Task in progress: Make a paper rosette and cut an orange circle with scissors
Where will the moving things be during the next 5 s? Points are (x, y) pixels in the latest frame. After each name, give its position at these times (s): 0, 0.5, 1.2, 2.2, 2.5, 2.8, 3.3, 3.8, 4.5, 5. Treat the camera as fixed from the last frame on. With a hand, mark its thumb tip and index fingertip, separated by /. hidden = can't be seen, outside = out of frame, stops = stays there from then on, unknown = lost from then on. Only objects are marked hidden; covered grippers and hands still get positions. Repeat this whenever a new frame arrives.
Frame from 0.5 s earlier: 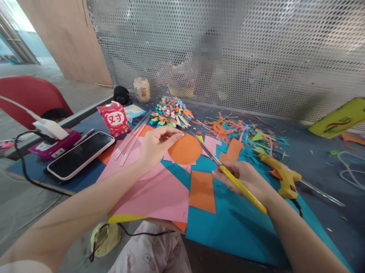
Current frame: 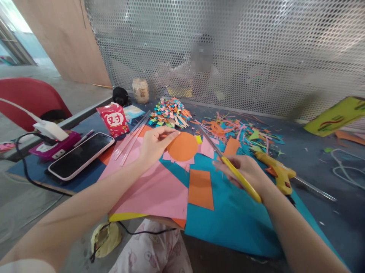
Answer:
orange paper circle: (183, 147) (187, 137) (190, 154) (200, 155) (202, 159) (204, 157) (206, 156) (204, 160) (197, 162) (191, 163)
scissors with yellow and red handles: (226, 161) (242, 138) (213, 154) (229, 149) (236, 152) (237, 151) (249, 153) (251, 157) (251, 161) (241, 160)
left hand: (178, 132)/(178, 135) (181, 144)/(181, 129) (191, 157)/(194, 140) (197, 163)/(200, 136) (200, 168)/(201, 144) (202, 169)/(201, 151) (198, 160)/(197, 151) (201, 166)/(195, 164) (200, 168)/(195, 172) (195, 168)/(193, 171)
right hand: (211, 161)/(228, 171) (229, 137)/(235, 144) (193, 162)/(202, 156) (198, 158)/(207, 152) (200, 160)/(209, 157) (199, 160)/(208, 156) (206, 157)/(216, 159) (206, 162)/(216, 162) (206, 164)/(214, 161) (205, 167)/(212, 162)

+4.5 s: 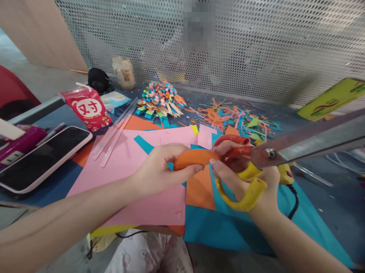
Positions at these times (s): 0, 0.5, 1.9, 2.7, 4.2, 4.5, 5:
orange paper circle: (196, 159) (188, 159) (194, 151) (199, 142) (186, 136) (173, 128) (174, 132)
scissors with yellow and red handles: (268, 155) (253, 154) (259, 140) (267, 135) (241, 144) (213, 163) (214, 163)
left hand: (200, 166)/(193, 171) (193, 166)/(191, 168) (198, 163)/(192, 167) (198, 156)/(180, 167) (192, 143)/(190, 147) (187, 130)/(177, 128) (188, 136)/(175, 131)
right hand: (207, 160)/(218, 157) (205, 163)/(214, 157) (204, 155)/(218, 151) (214, 150)/(231, 143) (202, 159)/(214, 151) (190, 172)/(200, 166) (191, 170)/(194, 168)

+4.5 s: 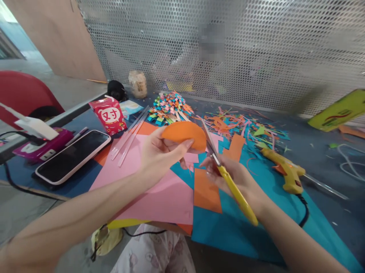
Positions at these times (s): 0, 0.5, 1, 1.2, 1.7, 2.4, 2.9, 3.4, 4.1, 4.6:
orange paper circle: (185, 134) (186, 138) (182, 135) (182, 136) (181, 136) (180, 136) (180, 134) (178, 133) (178, 131) (181, 129)
left hand: (198, 137)/(189, 135) (199, 142)/(186, 138) (192, 136)/(187, 133) (193, 137)/(189, 135) (192, 138)/(189, 135) (191, 138)/(188, 135) (191, 136)/(189, 132) (190, 134)/(187, 132) (187, 134)/(182, 130) (187, 129)/(179, 128)
right hand: (199, 174)/(208, 170) (200, 173)/(202, 172) (202, 174)/(201, 171) (201, 175)/(201, 173) (200, 173)/(202, 174) (201, 174)/(205, 177) (200, 175)/(207, 177) (200, 178)/(212, 180) (202, 176)/(217, 181) (203, 174)/(217, 179)

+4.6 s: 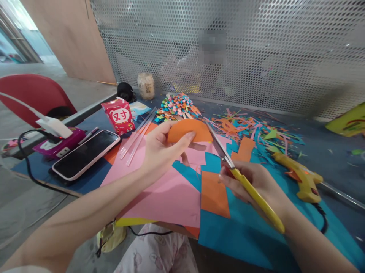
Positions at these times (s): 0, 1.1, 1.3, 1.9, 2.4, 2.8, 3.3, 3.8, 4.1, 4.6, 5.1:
orange paper circle: (190, 130) (193, 129) (193, 130) (195, 131) (194, 128) (197, 134) (196, 132) (197, 134) stops
left hand: (197, 131)/(189, 130) (199, 132)/(188, 130) (200, 133)/(189, 131) (201, 133)/(191, 131) (197, 127)/(182, 137) (203, 133)/(190, 136) (199, 129)/(183, 142) (199, 131)/(183, 144) (200, 132)/(183, 144) (202, 134)/(187, 144) (199, 132)/(183, 143)

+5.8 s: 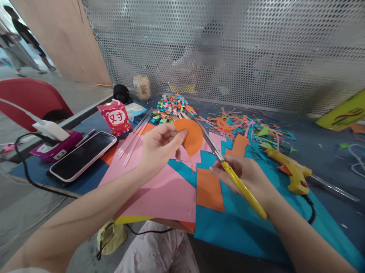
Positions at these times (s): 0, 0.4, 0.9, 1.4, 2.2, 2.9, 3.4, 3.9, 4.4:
orange paper circle: (191, 134) (188, 134) (191, 137) (189, 137) (190, 138) (190, 140) (186, 138) (190, 142) (188, 142)
left hand: (192, 131)/(179, 142) (189, 127)/(182, 134) (189, 130)/(184, 136) (189, 130)/(182, 138) (190, 131)/(182, 140) (189, 131)/(184, 139) (187, 128)/(180, 137) (194, 133)/(186, 140) (191, 130)/(184, 140)

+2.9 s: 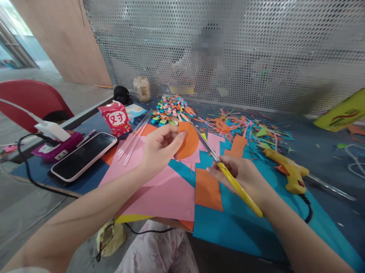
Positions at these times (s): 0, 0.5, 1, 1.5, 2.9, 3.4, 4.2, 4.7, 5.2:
orange paper circle: (188, 140) (185, 138) (189, 142) (187, 142) (183, 144) (186, 148) (186, 148) (181, 181) (181, 181)
scissors with yellow and red handles: (221, 165) (221, 165) (221, 165) (221, 166) (220, 167) (220, 166) (222, 163) (228, 153) (226, 151)
left hand: (187, 132)/(183, 139) (186, 128)/(179, 137) (192, 133)/(185, 140) (190, 130)/(183, 140) (185, 133)/(183, 141) (191, 137)/(186, 146) (190, 137)/(187, 144) (189, 174)/(186, 169) (197, 165)/(181, 156)
right hand: (203, 170)/(215, 176) (203, 169)/(220, 177) (204, 168)/(219, 176) (203, 169)/(218, 177) (202, 169)/(222, 177) (203, 170)/(217, 176) (205, 166)/(225, 176) (211, 151)/(227, 164) (213, 150)/(231, 162)

